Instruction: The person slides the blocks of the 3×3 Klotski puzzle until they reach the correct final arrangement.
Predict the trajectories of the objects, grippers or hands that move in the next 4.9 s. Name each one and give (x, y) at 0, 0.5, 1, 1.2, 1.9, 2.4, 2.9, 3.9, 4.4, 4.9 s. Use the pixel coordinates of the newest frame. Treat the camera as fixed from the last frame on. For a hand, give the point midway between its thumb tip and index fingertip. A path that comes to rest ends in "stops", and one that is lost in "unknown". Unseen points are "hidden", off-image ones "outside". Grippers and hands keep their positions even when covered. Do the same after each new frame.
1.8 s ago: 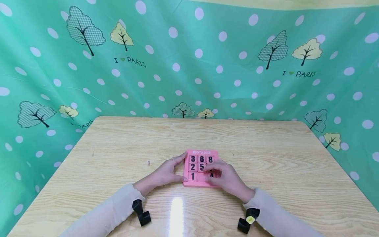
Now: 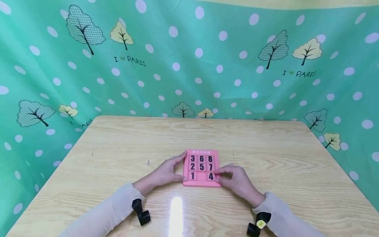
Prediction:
pink number 4 tile: (211, 176) (209, 176) (208, 176) (207, 176) (202, 176) stops
right hand: (213, 179) (211, 178) (210, 179) (209, 179) (204, 178) (204, 178) (209, 174) (213, 168) (213, 170) (212, 171)

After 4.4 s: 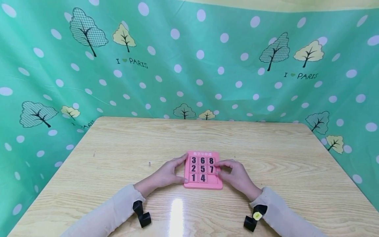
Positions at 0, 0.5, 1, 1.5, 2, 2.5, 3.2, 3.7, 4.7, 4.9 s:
pink number 7 tile: (211, 169) (211, 171) (212, 175) (212, 177) stops
pink number 8 tile: (211, 161) (211, 161) (211, 161) (211, 161) (211, 161) (211, 161) (211, 161) (211, 161) (212, 169) (212, 169)
right hand: (214, 172) (214, 173) (214, 178) (214, 180) (214, 181) (215, 171) (213, 162) (213, 163) (215, 171) (214, 171)

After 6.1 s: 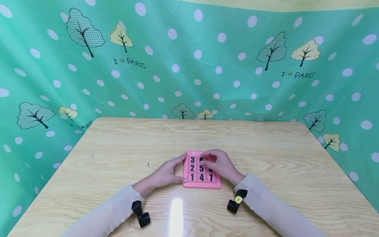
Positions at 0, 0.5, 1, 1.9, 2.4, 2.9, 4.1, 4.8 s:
pink number 6 tile: (201, 160) (201, 160) (201, 160) (203, 160) (208, 160) (210, 160) hidden hidden
right hand: (199, 160) (194, 160) (194, 160) (196, 161) (202, 161) (203, 161) (189, 159) (187, 160)

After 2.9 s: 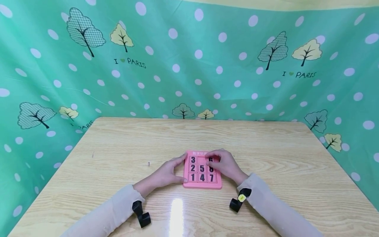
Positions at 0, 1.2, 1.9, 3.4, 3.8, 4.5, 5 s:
right hand: (204, 162) (189, 159) stops

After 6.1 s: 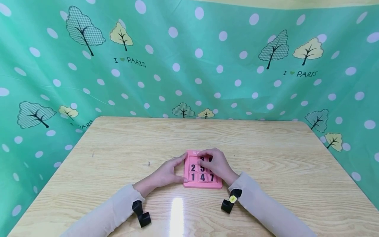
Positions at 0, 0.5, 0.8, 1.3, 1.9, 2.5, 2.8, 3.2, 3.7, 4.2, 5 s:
pink number 2 tile: (193, 168) (193, 168) (193, 168) (193, 168) (193, 165) (193, 162) stops
right hand: (195, 160) (195, 166) (195, 168) (194, 168) (194, 166) (194, 163) (194, 161) (194, 160) (194, 162) (195, 171) (194, 179)

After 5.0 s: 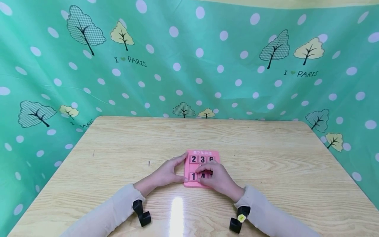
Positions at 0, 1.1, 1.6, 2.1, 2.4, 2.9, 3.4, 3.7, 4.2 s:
pink number 1 tile: (194, 176) (193, 175) (193, 171) (193, 169) stops
right hand: (195, 178) (195, 177) (194, 173) (194, 170) (194, 169) (194, 168) (201, 173) (205, 177) (205, 179)

